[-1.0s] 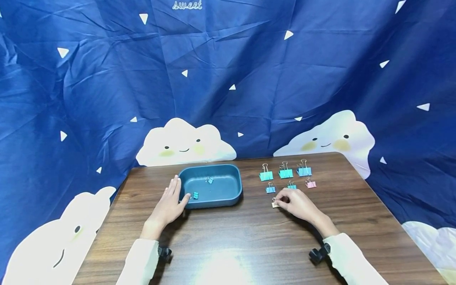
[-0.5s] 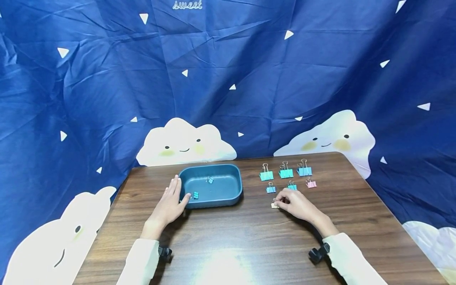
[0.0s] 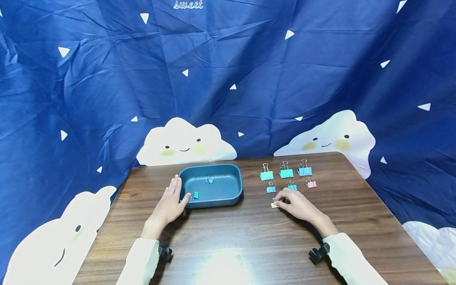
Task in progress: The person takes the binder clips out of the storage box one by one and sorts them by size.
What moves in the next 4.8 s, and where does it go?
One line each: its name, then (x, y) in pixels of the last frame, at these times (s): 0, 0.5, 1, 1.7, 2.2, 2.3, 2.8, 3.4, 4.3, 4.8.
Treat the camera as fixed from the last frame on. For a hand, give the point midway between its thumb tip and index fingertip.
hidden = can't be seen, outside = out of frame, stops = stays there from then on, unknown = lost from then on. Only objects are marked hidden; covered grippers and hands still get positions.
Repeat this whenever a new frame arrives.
right hand: (280, 202) (280, 202) (281, 200) (276, 193) (259, 187) (257, 185) (244, 178) (225, 179) (207, 182) (202, 188)

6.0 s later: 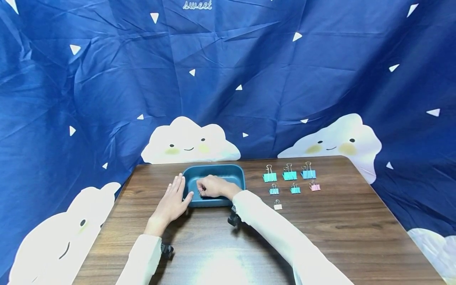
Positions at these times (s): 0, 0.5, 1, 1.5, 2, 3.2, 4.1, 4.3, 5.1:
small teal binder clip: (200, 194) (202, 192) (204, 189) (208, 184) (214, 180) (249, 179) (279, 187) (284, 189) (298, 204)
right hand: (207, 192) (208, 191) (208, 188) (211, 182) (220, 178) (254, 177) (285, 185) (291, 188) (304, 201)

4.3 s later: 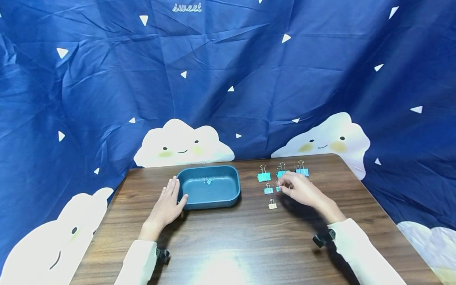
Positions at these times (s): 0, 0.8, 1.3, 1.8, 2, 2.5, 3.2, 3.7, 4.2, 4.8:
small teal binder clip: (278, 188) (291, 202) stops
right hand: (284, 187) (297, 200) (298, 200) (297, 199) (298, 199) (300, 193) (279, 186) (255, 182) (237, 175) (222, 170)

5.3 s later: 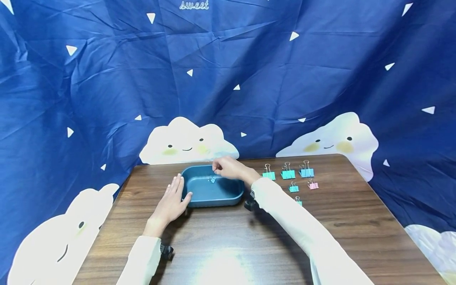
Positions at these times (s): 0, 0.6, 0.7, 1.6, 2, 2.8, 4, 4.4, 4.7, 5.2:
small blue binder clip: (212, 180) (212, 180) (212, 180) (216, 187) (216, 187) (216, 187) (223, 181) (231, 177) (242, 175) (263, 175)
right hand: (220, 171) (216, 174) (215, 175) (222, 186) (222, 187) (221, 186) (228, 179) (237, 176) (248, 174) (267, 173)

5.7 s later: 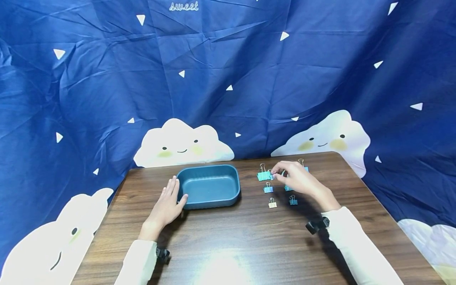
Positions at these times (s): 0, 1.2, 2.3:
small blue binder clip: (271, 176) (308, 185) (312, 197)
right hand: (278, 174) (316, 184) (318, 196)

